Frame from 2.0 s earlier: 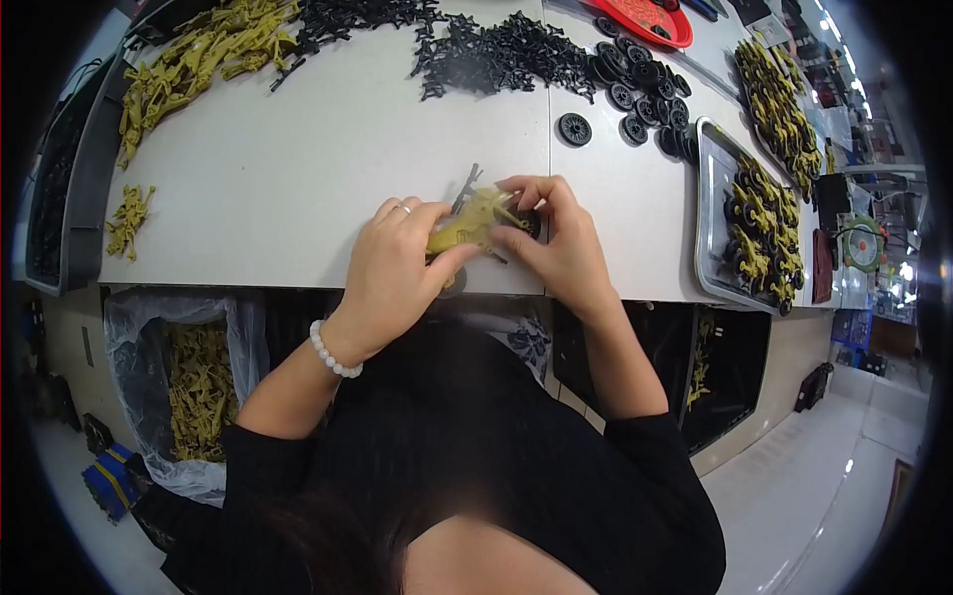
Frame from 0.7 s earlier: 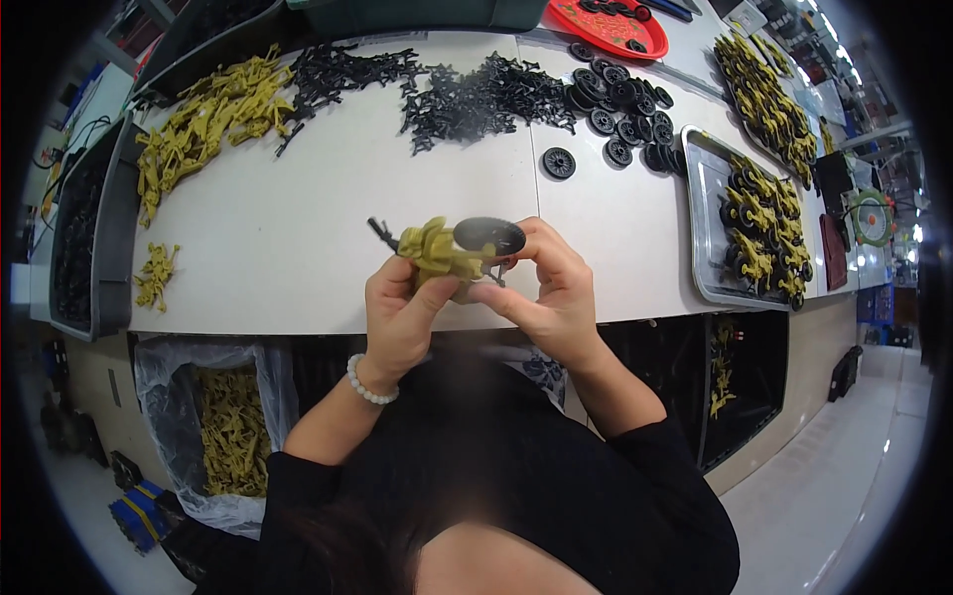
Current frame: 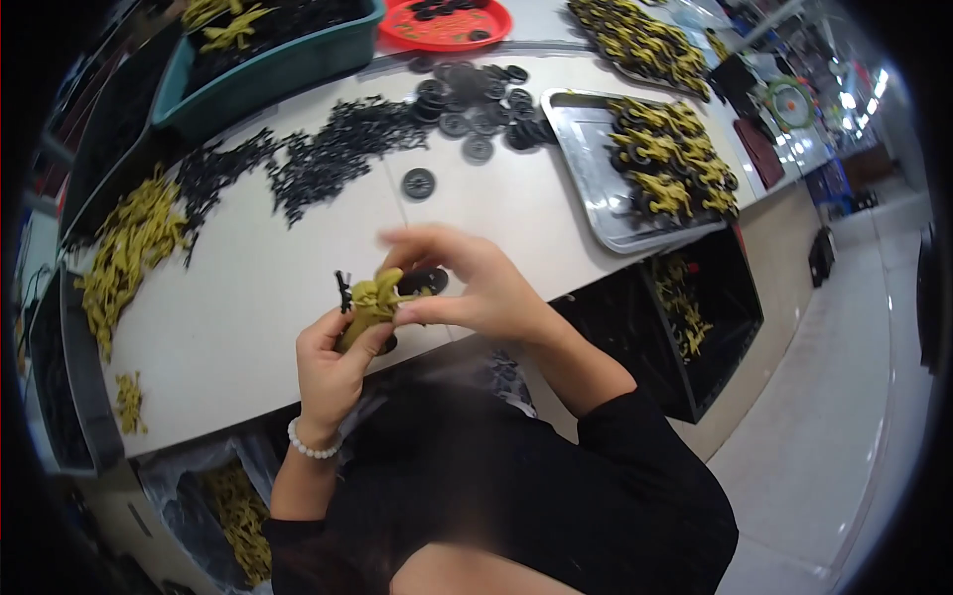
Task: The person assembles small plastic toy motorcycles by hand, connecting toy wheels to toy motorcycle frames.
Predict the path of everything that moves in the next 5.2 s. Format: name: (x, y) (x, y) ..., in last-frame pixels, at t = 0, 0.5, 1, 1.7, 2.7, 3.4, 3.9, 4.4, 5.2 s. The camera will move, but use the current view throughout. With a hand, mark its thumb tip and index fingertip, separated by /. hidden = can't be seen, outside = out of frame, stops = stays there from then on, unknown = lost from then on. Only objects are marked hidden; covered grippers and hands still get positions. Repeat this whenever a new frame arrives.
yellow toy motorcycle: (380, 302) (474, 274) (707, 177) (703, 206) (710, 211) stops
yellow motorcycle frame half: (130, 408) (130, 408) (130, 408) (130, 408) (137, 389) (333, 288) (370, 311) (391, 300) (407, 301)
yellow motorcycle frame half: (130, 394) (130, 394) (130, 394) (130, 394) (133, 380) (328, 265) stops
small black kickstand: hidden hidden hidden hidden hidden hidden (439, 139) (447, 281) (438, 317)
left hand: (383, 326)/(381, 306) (458, 300)/(456, 269) (424, 300)/(426, 267) (417, 311)/(423, 294) (169, 391)/(134, 367) (414, 299)/(341, 248) (369, 347)/(354, 314) (391, 337)/(371, 296) (400, 335)/(391, 305)
right hand: (404, 307)/(387, 258) (507, 256)/(506, 220) (736, 178)/(734, 172) (727, 207)/(732, 201) (400, 258)/(388, 254) (448, 150)/(450, 137) (435, 144)/(440, 129) (434, 292)/(426, 284) (433, 323)/(434, 321)

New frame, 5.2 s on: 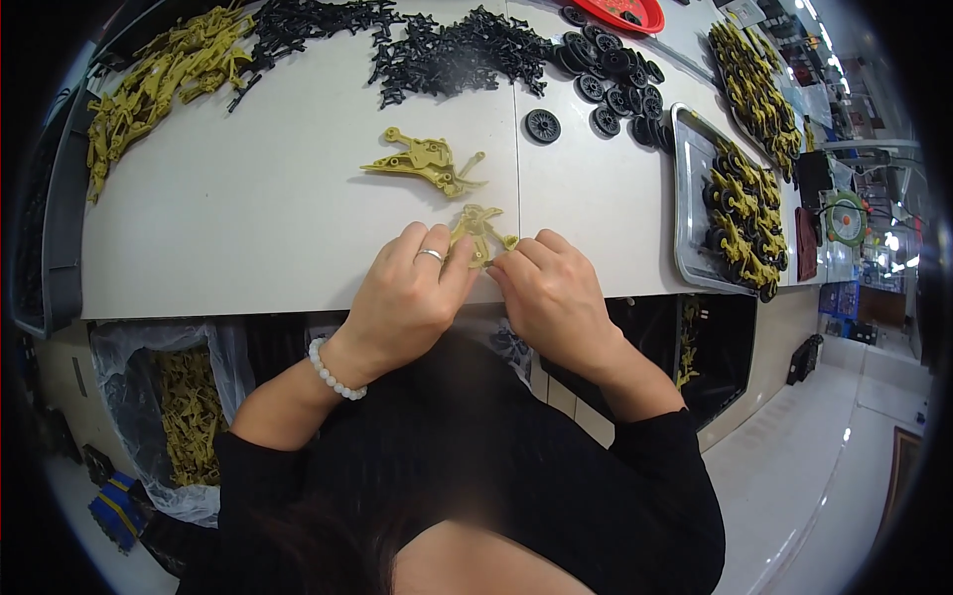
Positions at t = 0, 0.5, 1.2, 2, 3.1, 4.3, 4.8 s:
small black kickstand: (488, 266) (480, 268) (476, 269) (466, 280) (457, 279) stops
black toy wheel: (542, 126) (542, 126) (542, 126) (542, 126) (542, 126) (416, 263) (409, 258)
black toy wheel: (605, 122) (605, 122) (605, 122) (605, 122) (605, 122) (502, 272) (498, 271)
left hand: (459, 273)/(467, 238) (450, 266)/(455, 229) (260, 106)/(256, 93) (421, 273)/(449, 248) (428, 278)/(443, 248) (419, 285)/(424, 246) (416, 281)/(410, 245)
right hand: (502, 273)/(506, 272) (549, 182)/(553, 180) (311, 50)/(312, 36) (512, 205)/(506, 198) (508, 207)/(517, 196) (506, 294)/(494, 253) (477, 186)/(482, 146)

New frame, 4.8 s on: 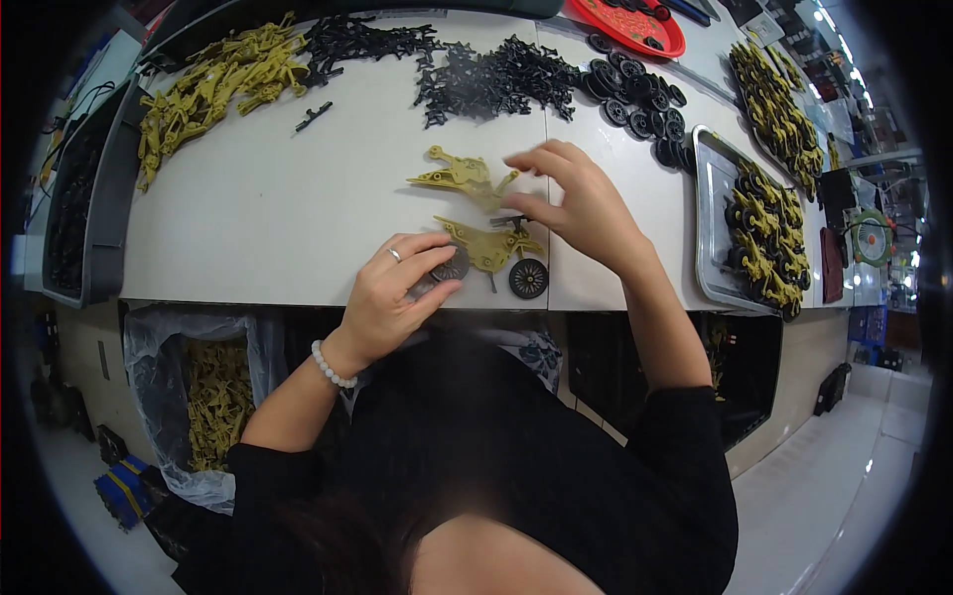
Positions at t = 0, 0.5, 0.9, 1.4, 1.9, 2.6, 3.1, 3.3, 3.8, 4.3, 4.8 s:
yellow motorcycle frame half: (488, 245) (490, 249) (489, 247) (489, 260) (486, 259) (499, 253) (494, 258) (497, 259) (496, 265) (502, 266) (504, 281)
yellow motorcycle frame half: (465, 177) (531, 161) (583, 207) (496, 251) (487, 248) (505, 241) (498, 245) (500, 247) (498, 255) (503, 255) (505, 270)
small black kickstand: (493, 281) (496, 284) (493, 283) hidden hidden (503, 284) (512, 289) (515, 291) (525, 296) (525, 286) (529, 300)
black toy handlebar: (511, 220) (516, 219) (516, 219) (510, 218) (504, 218) (514, 215) (519, 225) (526, 221) (519, 217) (525, 225) (536, 235)
black toy wheel: (529, 278) (530, 277) (529, 278) (536, 272) (535, 269) (537, 270) (553, 255) (557, 252) (558, 261) (562, 257) (567, 264)
left hand: (454, 285)/(450, 251) (449, 289)/(449, 249) (441, 259)/(436, 215) (464, 274)/(476, 220) (464, 273)/(474, 236) (479, 276)/(483, 238) (486, 269)/(481, 245) (490, 278)/(486, 243) (496, 286)/(492, 251) (495, 285)/(488, 253) (496, 310)/(495, 261)
right hand: (512, 201)/(517, 165) (563, 172)/(548, 159) (588, 239)/(598, 195) (503, 279)/(495, 227) (512, 272)/(513, 225) (511, 248)/(529, 227) (513, 265)/(525, 223) (517, 264)/(526, 222) (519, 261)/(525, 218) (522, 267)/(528, 223) (531, 265)/(527, 241)

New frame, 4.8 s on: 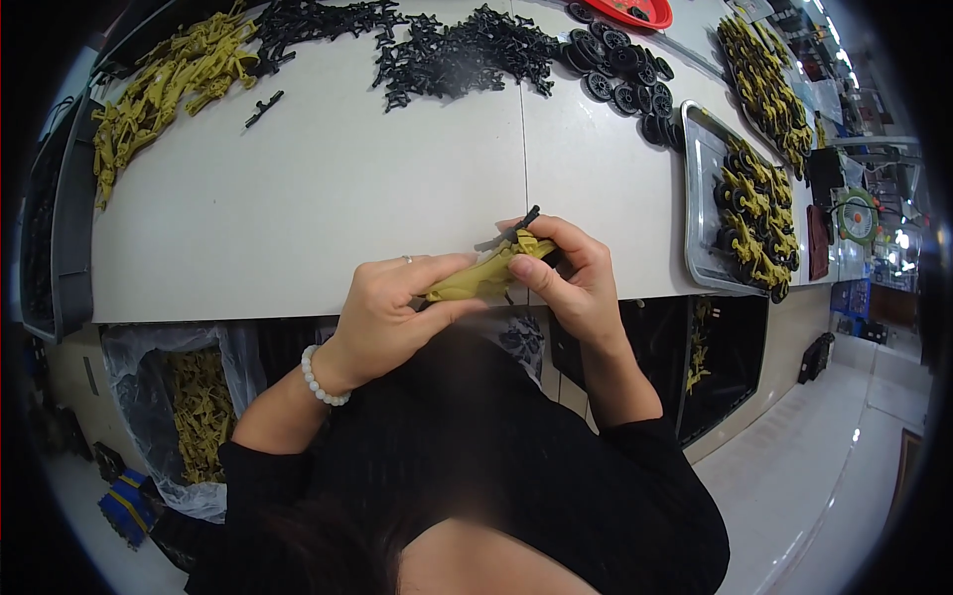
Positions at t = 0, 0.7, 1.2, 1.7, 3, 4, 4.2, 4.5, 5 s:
yellow motorcycle frame half: (479, 280) (466, 252) (444, 239) (501, 244) hidden hidden hidden hidden hidden
yellow motorcycle frame half: (479, 272) (467, 242) (443, 223) (506, 233) hidden hidden hidden hidden hidden
small black kickstand: (508, 299) (502, 283) (503, 266) (537, 277) hidden hidden hidden hidden hidden
black toy handlebar: (512, 228) (457, 205) (401, 202) (488, 210) hidden hidden hidden hidden hidden
black toy wheel: hidden (444, 295) (455, 288) (484, 287) hidden hidden hidden hidden hidden
black toy wheel: (548, 257) (531, 238) (507, 221) (562, 242) hidden hidden hidden hidden hidden
yellow motorcycle frame half: hidden hidden hidden hidden hidden (435, 259) (441, 259) (439, 264) (483, 232)
yellow motorcycle frame half: hidden hidden hidden hidden hidden (436, 250) (441, 248) (436, 252) (484, 221)
left hand: (473, 311)/(469, 258) (466, 266)/(471, 252) (445, 254)/(448, 225) (500, 263)/(500, 242) (217, 129)/(205, 92) (395, 285)/(415, 268) (398, 279)/(413, 260) (469, 324)/(457, 300) (512, 283)/(506, 271)
right hand: (508, 262)/(503, 233) (495, 244)/(490, 211) (465, 269)/(475, 232) (522, 263)/(531, 201) (553, 172)/(550, 146) (482, 241)/(457, 223) (512, 251)/(486, 234) (487, 307)/(467, 286) (533, 259)/(521, 247)

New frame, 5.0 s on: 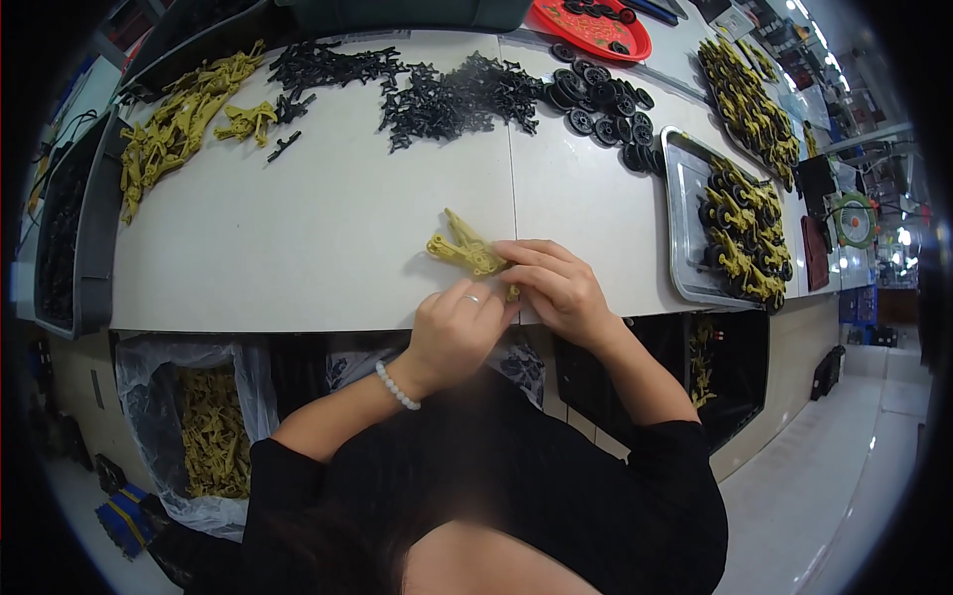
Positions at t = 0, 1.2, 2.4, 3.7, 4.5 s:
yellow motorcycle frame half: (474, 248) hidden (542, 198) (542, 198) hidden
yellow motorcycle frame half: (247, 125) (244, 128) (357, 242) (360, 251) (355, 264)
yellow motorcycle frame half: (250, 118) (242, 120) (345, 235) (345, 242) (371, 174)
left hand: (505, 307)/(499, 296) (250, 144)/(242, 151) (415, 292)/(397, 308) (421, 280)/(396, 293) (420, 288)/(394, 304)
right hand: (524, 285)/(511, 274) (451, 165)/(448, 150) (429, 248)/(404, 246) (425, 260)/(404, 255) (452, 173)/(442, 152)

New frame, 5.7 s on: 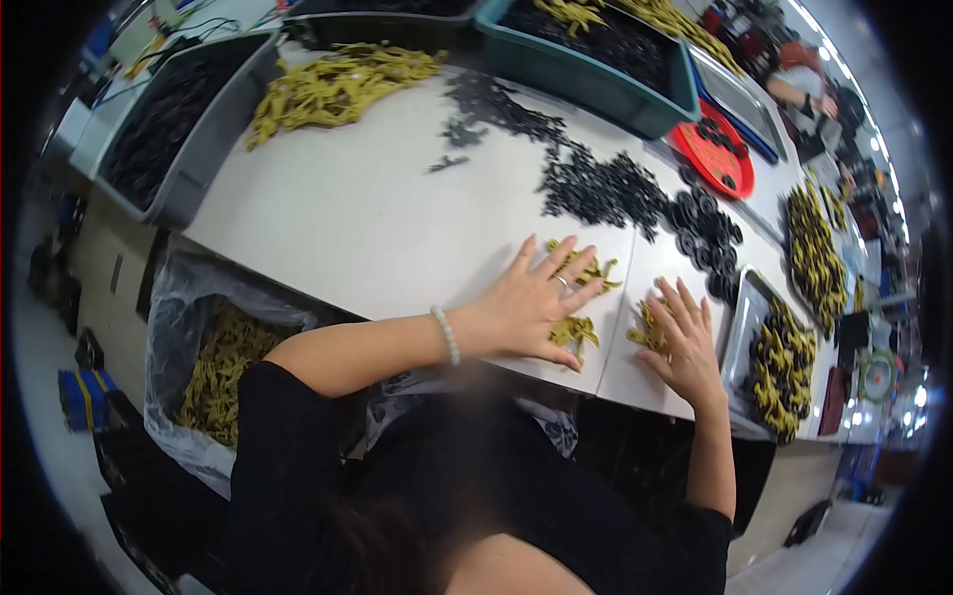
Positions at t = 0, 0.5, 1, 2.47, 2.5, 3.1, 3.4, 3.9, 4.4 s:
yellow motorcycle frame half: (648, 333) (620, 338) (620, 338) (620, 338) (620, 338) (620, 338) hidden hidden hidden
yellow motorcycle frame half: (652, 312) (675, 305) (675, 305) (675, 305) (675, 305) (675, 305) (675, 305) (675, 305) hidden
yellow motorcycle frame half: hidden hidden (360, 111) (418, 269) (418, 269) (437, 283) stops
yellow motorcycle frame half: hidden hidden (362, 102) (422, 261) (421, 261) (483, 238) (483, 238) (483, 238) hidden
yellow motorcycle frame: hidden hidden hidden (358, 112) (358, 112) (358, 112) (361, 114) (333, 169) (338, 172)
left hand: (574, 354)/(588, 270) (365, 96)/(346, 89) (355, 126)/(350, 107) (451, 319)/(447, 313) (454, 320)/(449, 314) (381, 194)/(366, 179) (323, 135)/(336, 117) (336, 212)/(337, 203) (380, 238)/(362, 225)
right hand: (640, 353)/(650, 301) (510, 239)/(498, 188) (510, 210)/(505, 168) (467, 303)/(454, 288) (469, 302)/(454, 288) (549, 219)/(546, 205) (491, 213)/(493, 202) (369, 176)/(354, 165) (385, 208)/(372, 203)

